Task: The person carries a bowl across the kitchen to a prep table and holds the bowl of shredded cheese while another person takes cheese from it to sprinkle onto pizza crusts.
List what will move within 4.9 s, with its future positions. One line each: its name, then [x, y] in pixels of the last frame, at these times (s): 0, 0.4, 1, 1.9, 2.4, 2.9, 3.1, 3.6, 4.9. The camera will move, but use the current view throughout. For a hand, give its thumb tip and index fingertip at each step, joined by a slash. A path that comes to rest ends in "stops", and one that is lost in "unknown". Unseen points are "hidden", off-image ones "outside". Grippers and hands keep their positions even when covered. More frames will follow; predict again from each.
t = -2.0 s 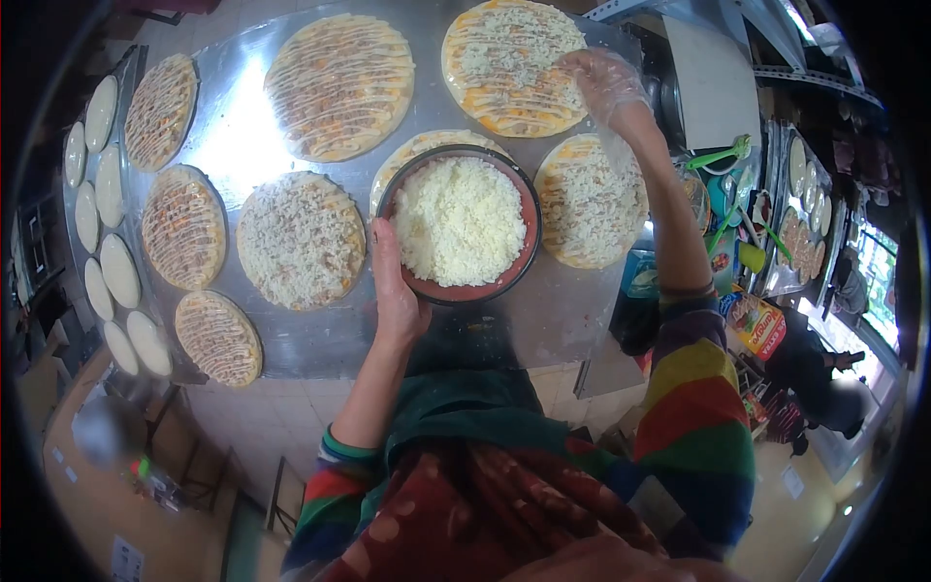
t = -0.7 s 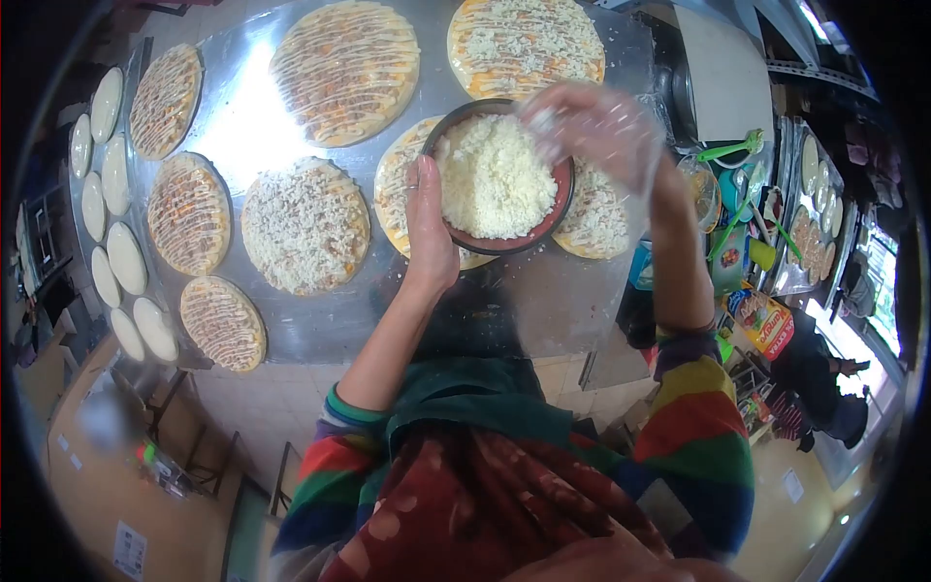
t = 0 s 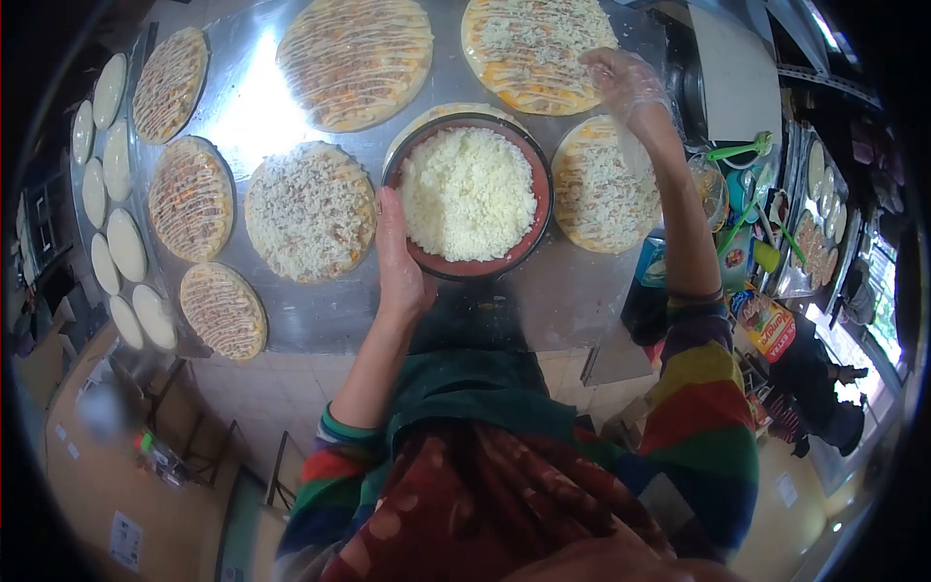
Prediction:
red-brown bowl of shredded cheese: [467, 196] [469, 199] [496, 195] [457, 208] [446, 213] [448, 217] [451, 218] [459, 205] [452, 191]
left hand: [378, 190]/[412, 164] [384, 194]/[413, 167] [423, 182]/[441, 164] [375, 202]/[409, 181] [360, 213]/[394, 184] [363, 215]/[399, 190] [366, 215]/[401, 193] [379, 199]/[409, 178] [367, 187]/[403, 162]
right hand: [596, 71]/[583, 59] [577, 90]/[570, 81] [478, 220]/[465, 188] [562, 70]/[553, 61] [518, 61]/[503, 51] [541, 91]/[523, 76] [549, 97]/[528, 79] [482, 180]/[459, 150] [562, 19]/[557, 18]

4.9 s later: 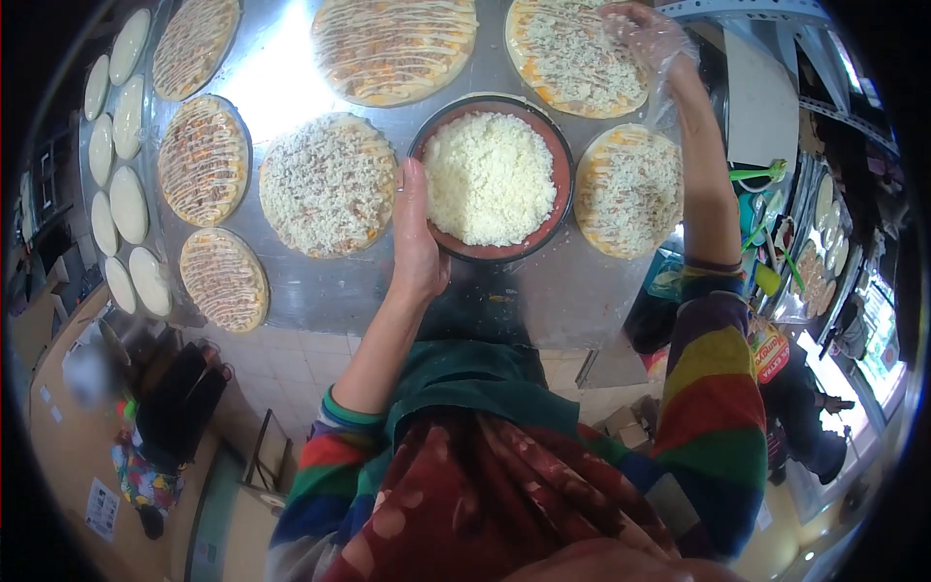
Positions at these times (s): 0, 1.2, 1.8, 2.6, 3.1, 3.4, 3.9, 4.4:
red-brown bowl of shredded cheese: [490, 178] [476, 186] [466, 191] [475, 164] [494, 150] [493, 147] [506, 149] [480, 170]
left hand: [407, 161]/[441, 143] [386, 175]/[423, 159] [378, 180]/[418, 163] [388, 152]/[422, 133] [410, 132]/[441, 123] [412, 130]/[445, 120] [426, 128]/[455, 116] [393, 154]/[429, 135]
right hand: [609, 26]/[603, 25] outside outside [489, 137]/[461, 117] [482, 179]/[463, 152] [492, 193]/[475, 167] [637, 70]/[621, 59] [652, 40]/[646, 31]

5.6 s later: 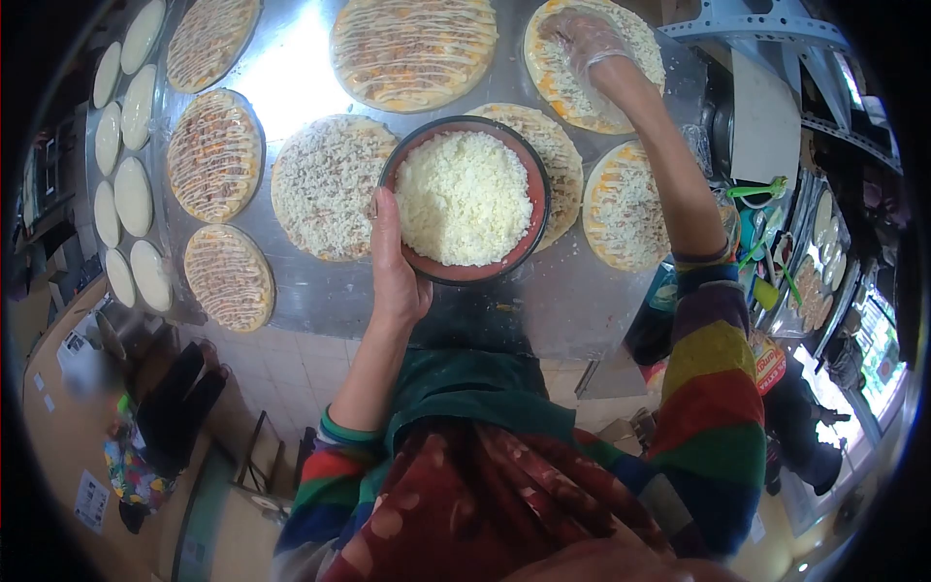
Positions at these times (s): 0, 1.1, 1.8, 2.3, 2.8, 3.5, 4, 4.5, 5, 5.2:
red-brown bowl of shredded cheese: hidden [479, 201] [457, 244] [349, 336] [317, 340] [266, 351] [262, 340] [257, 327] [290, 263] [298, 238]
right hand: [555, 32]/[545, 23] [629, 99]/[621, 89] [440, 267]/[428, 211] [348, 355]/[329, 335] [324, 272]/[327, 255] [372, 187]/[355, 177] [355, 212]/[347, 202] [242, 300]/[239, 279] [279, 297]/[267, 265] [289, 266]/[292, 240]

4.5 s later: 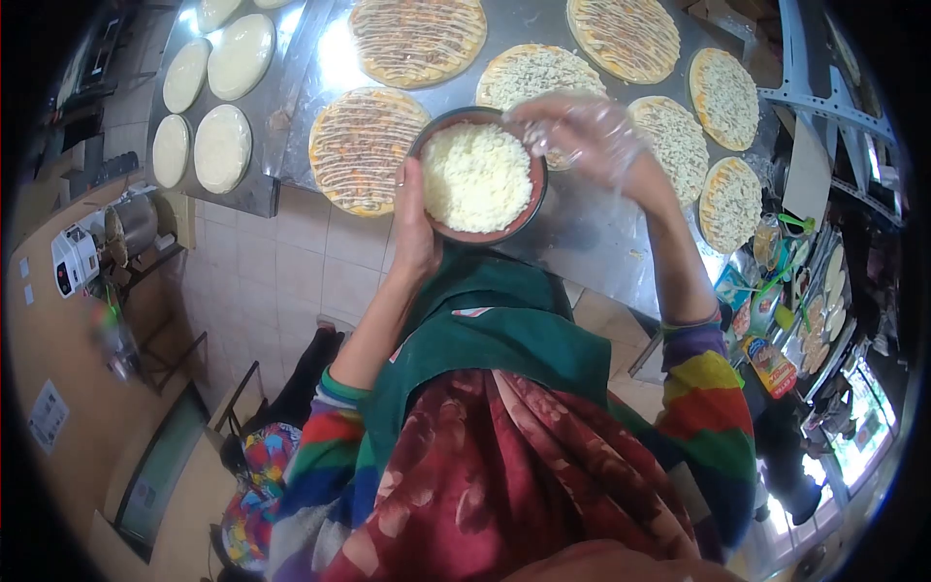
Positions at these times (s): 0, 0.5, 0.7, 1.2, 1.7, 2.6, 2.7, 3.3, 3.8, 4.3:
red-brown bowl of shredded cheese: [477, 176] [543, 130] [568, 113] [561, 88] [532, 95] [533, 101] [533, 102] [525, 102] [519, 105] [527, 102]
left hand: [409, 161]/[435, 147] [483, 106]/[502, 106] [516, 79]/[531, 83] [504, 57]/[528, 62] [467, 64]/[495, 71] unknown
right hand: [537, 124]/[521, 110] [543, 148]/[537, 118] [563, 128]/[561, 111] [629, 21]/[622, 11] [652, 29]/[647, 22] [659, 14]/[655, 7] [655, 6]/outside outside outside [608, 18]/[601, 9]

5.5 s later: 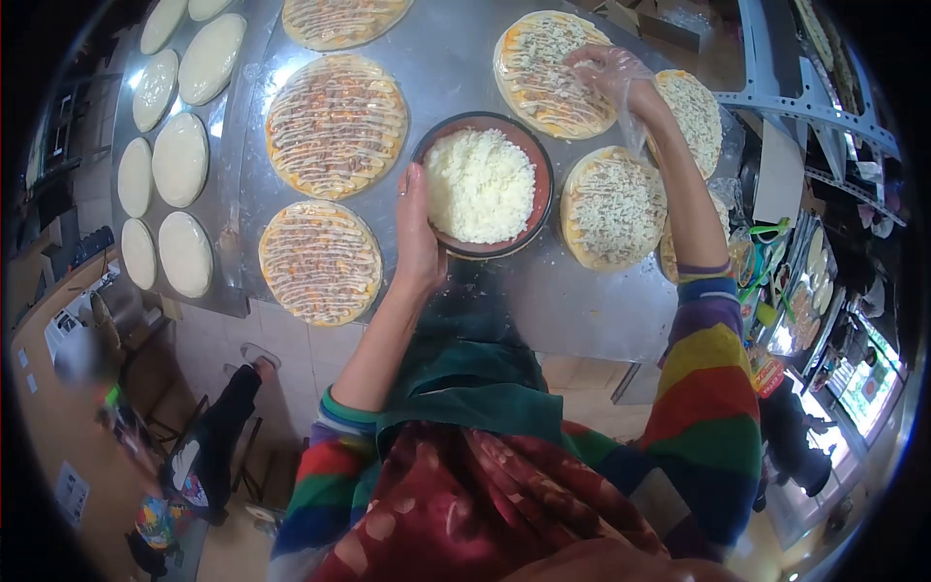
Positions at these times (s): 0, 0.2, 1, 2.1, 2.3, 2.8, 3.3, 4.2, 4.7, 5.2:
red-brown bowl of shredded cheese: [482, 185] [467, 196] [461, 206] [475, 214] [474, 213] [490, 193] [509, 187] [473, 206] [478, 211] [480, 211]
left hand: [414, 167]/[439, 158] [393, 185]/[419, 172] [382, 195]/[412, 175] [399, 196]/[426, 180] [399, 196]/[429, 180] [423, 178]/[442, 168] [449, 167]/[464, 160] [404, 192]/[432, 176] [408, 197]/[433, 176] [411, 197]/[438, 182]
right hand: [575, 73]/[572, 62] [605, 52]/[600, 44] [606, 33]/[606, 24] [625, 90]/[618, 81] [619, 102]/[605, 92] [554, 127]/[544, 116] [483, 213]/[476, 180] [612, 104]/[603, 93] [564, 115]/[556, 103] [580, 88]/[573, 81]

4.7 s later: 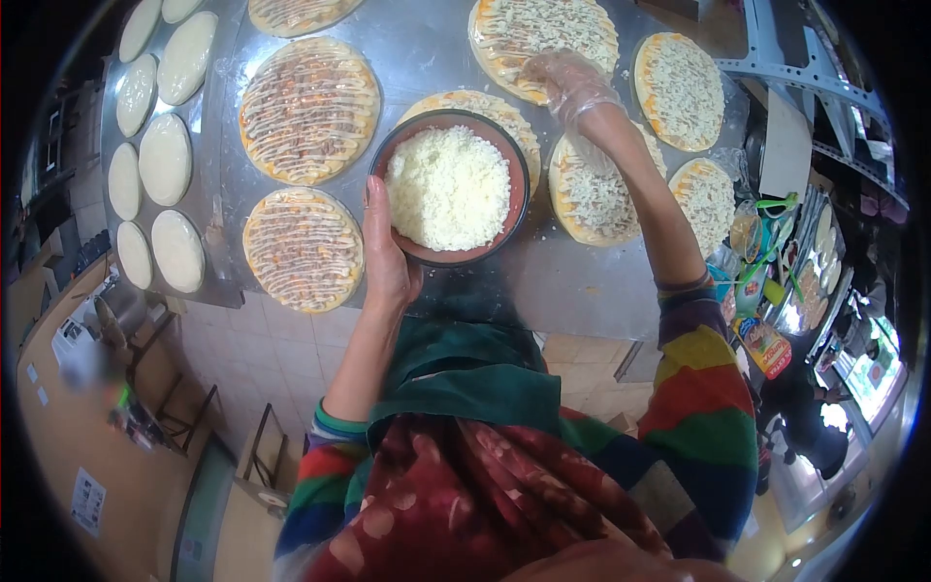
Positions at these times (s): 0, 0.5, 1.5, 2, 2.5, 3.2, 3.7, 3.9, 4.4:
red-brown bowl of shredded cheese: [449, 188] [451, 188] [484, 160] [455, 179] [447, 191] [483, 157] [471, 159] [468, 167] [465, 171]
left hand: [370, 179]/[401, 154] [373, 178]/[407, 160] [416, 142]/[441, 132] [380, 173]/[408, 156] [369, 185]/[400, 164] [413, 141]/[431, 130] [400, 147]/[427, 133] [394, 157]/[423, 141] [393, 160]/[419, 145]
right hand: [546, 80]/[536, 68] [563, 52]/[555, 44] [463, 176]/[456, 161] [515, 46]/[506, 40] [517, 42]/[514, 33] [463, 181]/[451, 150] [533, 27]/[530, 22] [540, 18]/[536, 6] [562, 24]/[558, 15]

